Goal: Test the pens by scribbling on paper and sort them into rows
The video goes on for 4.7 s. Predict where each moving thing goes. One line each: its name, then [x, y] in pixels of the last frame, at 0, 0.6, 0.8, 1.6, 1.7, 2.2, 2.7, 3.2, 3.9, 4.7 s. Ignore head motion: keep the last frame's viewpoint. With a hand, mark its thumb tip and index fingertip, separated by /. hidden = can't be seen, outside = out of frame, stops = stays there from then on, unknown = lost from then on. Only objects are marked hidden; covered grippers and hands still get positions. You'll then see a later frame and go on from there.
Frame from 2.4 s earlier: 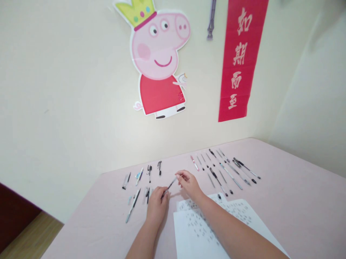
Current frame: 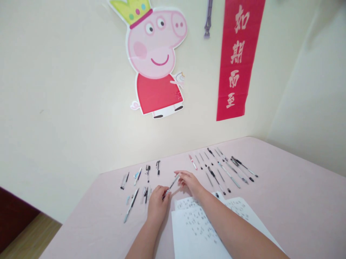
left hand: [168, 193]/[170, 191] [168, 193]/[170, 190] [168, 193]/[170, 191] [168, 193]/[170, 191] [169, 193]/[170, 191] [168, 193]/[170, 193] [167, 193]/[169, 192] [168, 193]/[169, 193] [170, 194]/[174, 192] [173, 194]/[173, 201]
right hand: [178, 173]/[175, 174] [178, 172]/[176, 176] [177, 173]/[179, 179] [177, 174]/[176, 178] [176, 174]/[178, 179] [176, 174]/[175, 178] [176, 173]/[178, 181] [177, 173]/[173, 176] [177, 177]/[173, 172] [172, 190]/[165, 184]

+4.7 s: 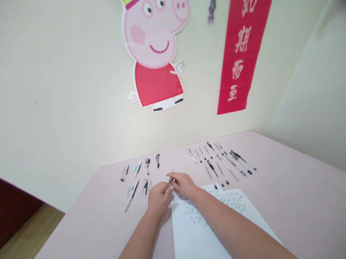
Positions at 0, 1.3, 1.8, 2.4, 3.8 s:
grey translucent pen: [170, 181] [199, 193] [198, 199] stops
left hand: [172, 186]/[172, 192] [182, 204]/[185, 194] [182, 208]/[185, 193] stops
right hand: [172, 183]/[165, 176] [190, 200]/[189, 200] [192, 209]/[189, 210] [192, 210]/[189, 213] [193, 210]/[190, 212]

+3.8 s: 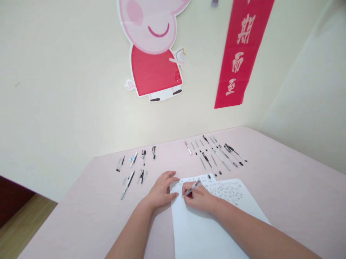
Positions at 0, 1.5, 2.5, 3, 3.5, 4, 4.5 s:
grey translucent pen: [192, 188] [191, 187] [182, 174] [186, 163] [180, 150] [180, 146] [183, 148]
left hand: [176, 195]/[180, 181] [197, 203]/[195, 189] [182, 192]/[186, 181] [182, 189]/[182, 176] [181, 188]/[182, 177] [181, 189]/[182, 179] [181, 188]/[182, 181]
right hand: [187, 197]/[184, 199] [184, 190]/[181, 171] [184, 187]/[180, 174] [188, 171]/[184, 163] [183, 156]/[181, 156] [182, 156]/[181, 153] [182, 159]/[178, 154]

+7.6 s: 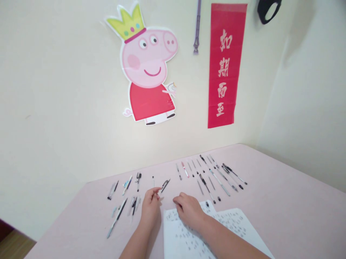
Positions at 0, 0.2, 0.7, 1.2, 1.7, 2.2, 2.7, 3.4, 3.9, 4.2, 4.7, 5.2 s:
clear pen barrel with black grip: [154, 186] [154, 192] [156, 192] [150, 192] [150, 192] [149, 191] [148, 191] [146, 192] [147, 192] [152, 192] stops
black ink refill: [166, 186] [166, 186] [166, 186] [166, 186] [166, 190] [169, 191] [173, 192] [171, 195] [170, 196] [167, 197] stops
left hand: [156, 192]/[160, 188] [157, 192]/[159, 188] [160, 196]/[161, 189] [154, 196]/[155, 188] [153, 196]/[155, 187] [152, 191]/[153, 184] [154, 190]/[150, 184] [152, 190]/[147, 186] [153, 190]/[149, 186] [157, 191]/[155, 187] stops
right hand: [180, 205]/[175, 205] [179, 204]/[175, 205] [179, 204]/[175, 203] [173, 188]/[169, 184] [171, 185]/[169, 185] [176, 188]/[175, 187] [183, 195]/[180, 196] [181, 198]/[178, 199] [180, 199]/[177, 200] [174, 198]/[169, 194] [169, 196]/[166, 191] [172, 201]/[172, 203]

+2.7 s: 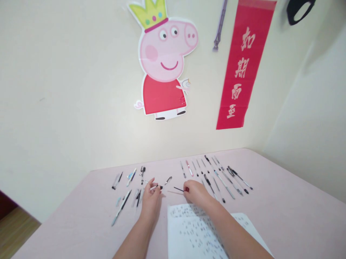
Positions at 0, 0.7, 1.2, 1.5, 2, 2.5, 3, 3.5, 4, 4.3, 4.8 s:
clear pen barrel with black grip: [154, 185] [152, 186] [154, 186] [159, 186] [162, 188] [160, 188] [162, 188] [160, 188] [157, 186] stops
black ink refill: [178, 189] [177, 192] [176, 193] [172, 193] [175, 197] [173, 194] hidden hidden hidden hidden hidden
left hand: [160, 185]/[155, 179] [158, 184]/[152, 180] [159, 185]/[154, 181] [164, 186]/[160, 182] [167, 188]/[165, 183] [165, 187]/[162, 183] [167, 189]/[164, 183] [164, 186]/[162, 182] [160, 185]/[158, 181] stops
right hand: [187, 193]/[185, 193] [186, 195]/[183, 196] [185, 196]/[182, 197] [179, 195]/[174, 191] [174, 193]/[171, 187] [177, 198]/[176, 200] [176, 198]/[174, 200] [176, 189]/[176, 195] [168, 185]/[164, 183] [168, 187]/[165, 186] [174, 188]/[171, 188]

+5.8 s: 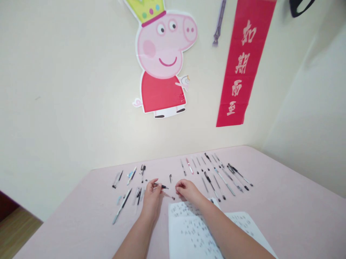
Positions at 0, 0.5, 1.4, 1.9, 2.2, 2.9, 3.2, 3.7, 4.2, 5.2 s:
small pen tip cone: [174, 198] [174, 198] [173, 190] stops
right hand: [177, 190]/[175, 189] [176, 198]/[172, 200] [171, 189]/[173, 189] stops

